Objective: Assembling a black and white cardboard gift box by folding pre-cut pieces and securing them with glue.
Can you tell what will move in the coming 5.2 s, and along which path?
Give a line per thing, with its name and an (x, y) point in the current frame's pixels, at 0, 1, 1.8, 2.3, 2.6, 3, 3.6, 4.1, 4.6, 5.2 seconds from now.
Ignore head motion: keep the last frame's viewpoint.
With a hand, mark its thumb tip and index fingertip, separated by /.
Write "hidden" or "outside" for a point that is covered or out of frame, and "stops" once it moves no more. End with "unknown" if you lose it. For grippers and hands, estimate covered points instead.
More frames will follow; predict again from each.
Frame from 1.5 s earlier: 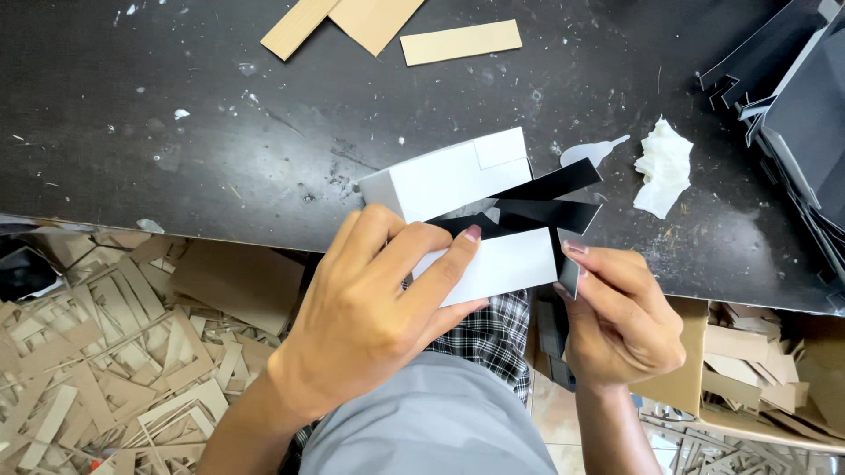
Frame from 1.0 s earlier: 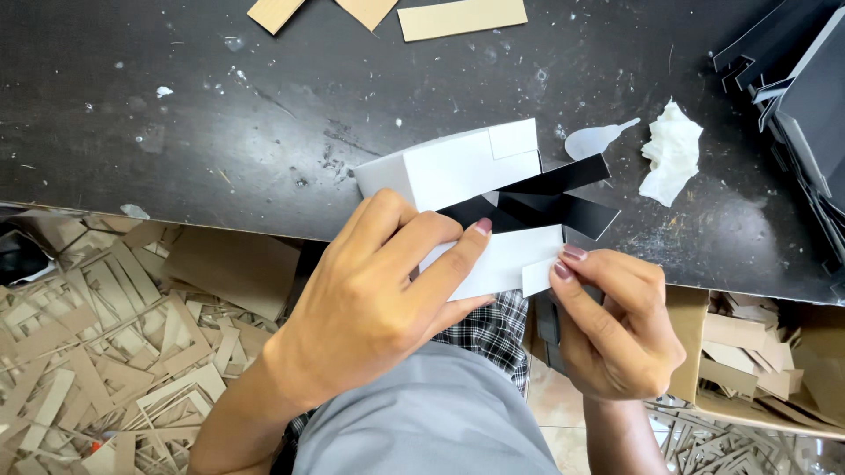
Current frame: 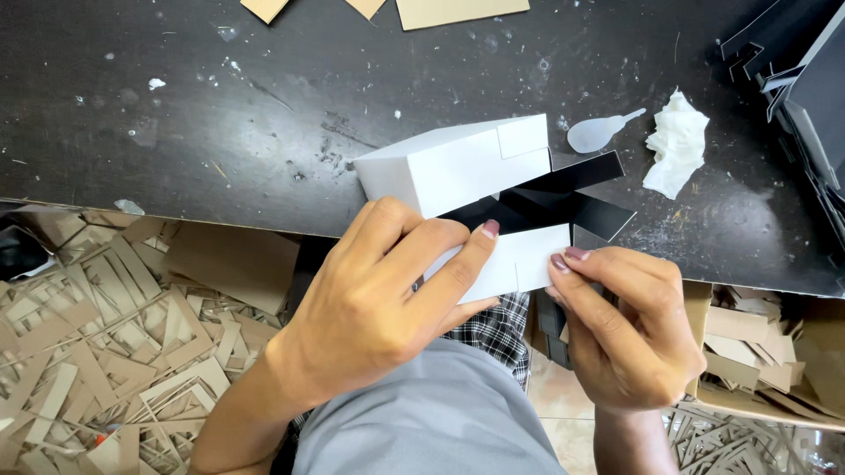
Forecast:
black and white cardboard gift box: (478, 206) (484, 205) (465, 184) (461, 164) (456, 154) (488, 179) (479, 216) (479, 229) (469, 224) (476, 219)
left hand: (510, 281)/(488, 226) (505, 288)/(489, 230) (479, 290)/(497, 269) (482, 287)/(490, 265) (321, 221)/(321, 149) (367, 223)/(377, 216) (477, 347)/(491, 324) (430, 286)/(435, 322) (466, 276)/(468, 269) (460, 265)/(465, 265)
right hand: (562, 271)/(559, 267) (531, 296)/(547, 266) (524, 306)/(563, 244) (517, 285)/(557, 256) (692, 296)/(777, 234) (539, 286)/(595, 238) (508, 289)/(494, 296) (594, 304)/(570, 318) (587, 285)/(559, 300) (612, 169)/(681, 124)

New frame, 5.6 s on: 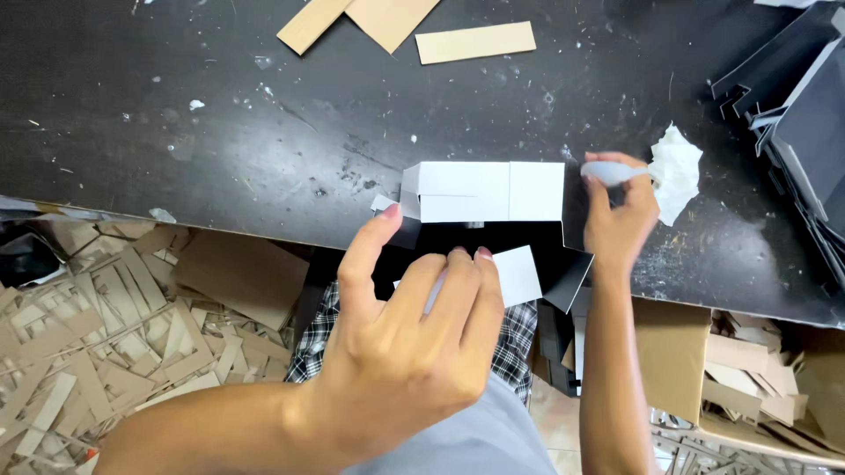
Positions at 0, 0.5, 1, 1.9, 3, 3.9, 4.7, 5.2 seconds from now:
small translucent glue bottle: (610, 173) (669, 363) (598, 360) (593, 347) (594, 366) (596, 367) (623, 365) (632, 294)
left hand: (478, 258)/(475, 273) (486, 270)/(503, 267) (498, 270)/(514, 267) (507, 261)/(521, 267) (503, 247)/(509, 259) (489, 232)/(505, 252) (497, 234)/(504, 254) (500, 239)/(503, 255)
right hand: (591, 175)/(596, 158) (656, 360)/(690, 344) (567, 343)/(604, 334) (551, 324)/(591, 325) (555, 341)/(588, 348) (559, 342)/(588, 347) (588, 347)/(616, 338) (625, 307)/(636, 285)

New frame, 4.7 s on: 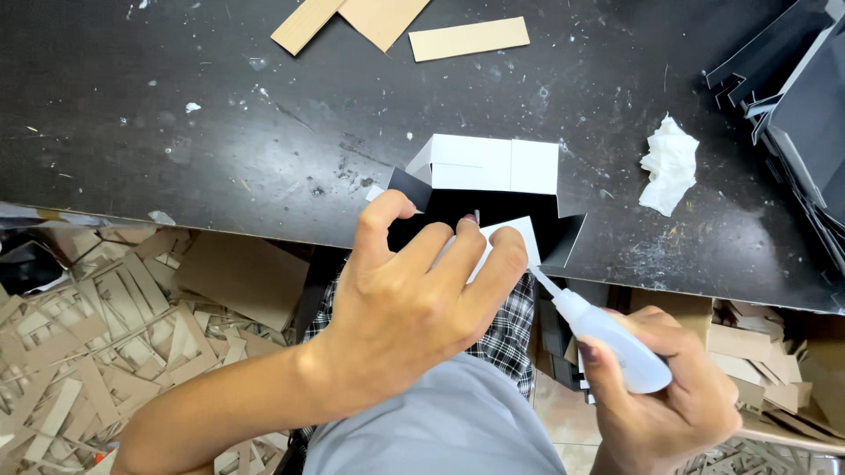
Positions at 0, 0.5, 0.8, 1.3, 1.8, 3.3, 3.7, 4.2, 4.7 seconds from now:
small translucent glue bottle: (615, 343) (627, 278) (601, 202) (582, 183) stops
left hand: (489, 220)/(497, 239) (492, 224)/(496, 241) (495, 221)/(500, 237) (487, 223)/(496, 237) (507, 233)/(501, 250) (522, 257)/(523, 269) (512, 252)/(507, 274) (517, 246)/(505, 271) (502, 244)/(498, 271)
right hand: (584, 331)/(612, 322) (622, 293)/(632, 271) (580, 211)/(599, 193) (563, 195)/(580, 178) (559, 282)/(583, 245) (533, 272)/(531, 262) (532, 289)/(522, 267) (551, 269)/(523, 273) (559, 268)/(518, 270)

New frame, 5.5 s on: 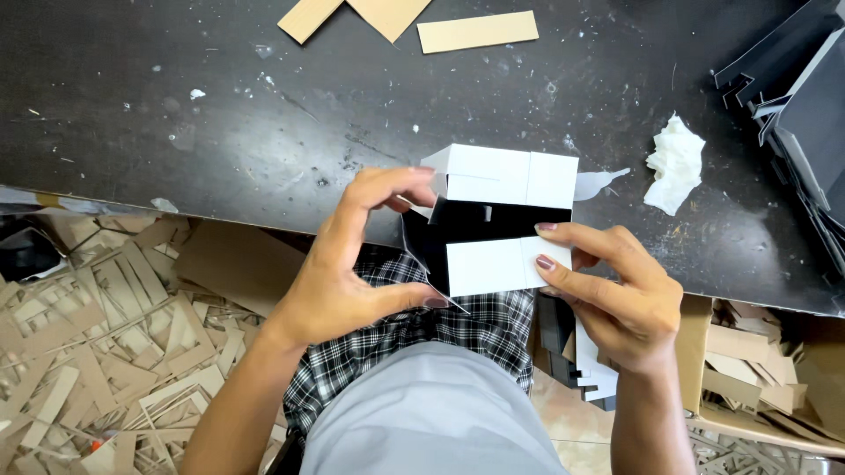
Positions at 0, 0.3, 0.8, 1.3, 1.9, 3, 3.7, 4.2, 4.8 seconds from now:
black and white cardboard gift box: (494, 222) (494, 213) (485, 205) (481, 213) (481, 216) (477, 215) stops
small translucent glue bottle: (594, 183) (594, 183) (584, 183) (586, 270) (532, 279) (556, 281) (546, 279) (551, 279) (609, 219)
left hand: (449, 292)/(425, 180) (436, 282)/(406, 193) (431, 276)/(406, 172) (434, 282)/(417, 181) (434, 280)/(412, 181) (429, 278)/(411, 190) (432, 279)/(409, 189) (431, 277)/(407, 190) (422, 278)/(408, 188)
right hand: (555, 273)/(540, 268) (591, 278)/(612, 244) (572, 197)/(586, 179) (602, 266)/(605, 250) (570, 267)/(551, 269) (608, 271)/(573, 274) (580, 281)/(567, 272) (586, 265)/(572, 270) (599, 231)/(611, 205)

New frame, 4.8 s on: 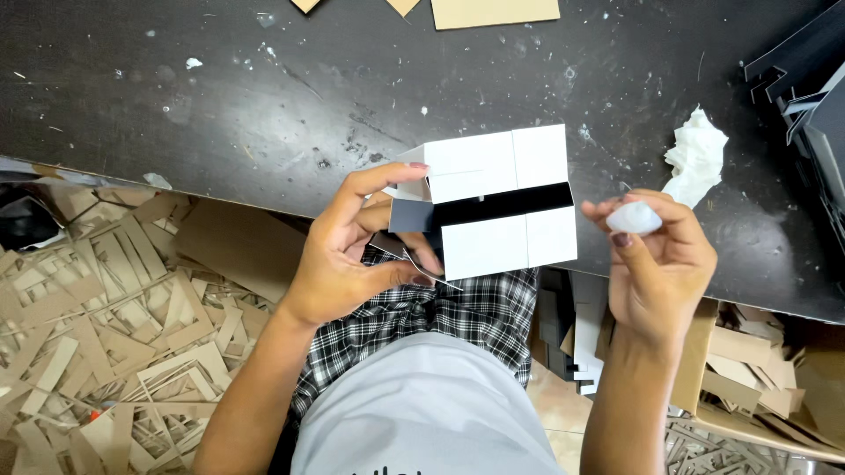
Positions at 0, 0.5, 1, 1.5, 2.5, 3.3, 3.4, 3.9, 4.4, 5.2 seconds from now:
black and white cardboard gift box: (488, 205) (490, 198) (504, 201) (525, 162) (523, 153) (523, 163) (526, 165) (525, 178) (508, 184) (484, 137)
small translucent glue bottle: (632, 219) (588, 174) (612, 168) stops
left hand: (429, 274)/(418, 177) (436, 270)/(423, 171) (445, 260)/(441, 174) (453, 206)/(406, 141) (452, 213)/(465, 194) (452, 214)/(466, 194) (452, 218)/(466, 196) (464, 257)/(449, 204) (485, 260)/(477, 210) (395, 206)/(302, 106)
right hand: (618, 230)/(632, 204) (562, 180)/(577, 165) (532, 286)/(570, 226) (531, 240)/(557, 204) (525, 230)/(522, 212) (524, 232)/(514, 223) (527, 232)/(510, 226) (553, 255)/(495, 240) (518, 287)/(537, 222) (536, 258)/(556, 210)

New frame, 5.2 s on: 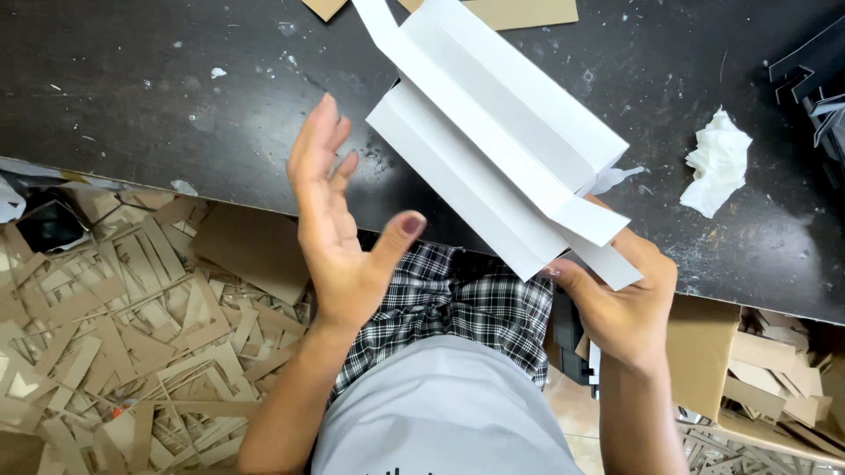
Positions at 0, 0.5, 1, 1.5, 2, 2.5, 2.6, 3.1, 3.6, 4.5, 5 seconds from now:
black and white cardboard gift box: (499, 142) (468, 161) (475, 177) (439, 209) (427, 172) (461, 167) (477, 165) (458, 188) (457, 171) (483, 129) (459, 119)
left hand: (413, 214)/(321, 116) (433, 229)/(362, 126) (441, 283)/(361, 149) (329, 250)/(351, 240) (337, 252)/(346, 224) (393, 296)/(385, 219) (397, 298)/(388, 216) (415, 336)/(396, 204) (421, 353)/(386, 178) (465, 284)/(365, 168) (481, 271)/(368, 165)
right hand: (552, 264)/(572, 215) (539, 262)/(542, 263) (508, 255)/(604, 146) (579, 212)/(573, 135) (587, 175)/(639, 134) (512, 236)/(508, 200) (504, 224)/(496, 194) (485, 239)/(507, 206) (504, 220)/(496, 203) (609, 247)/(542, 201) (507, 254)/(519, 234)

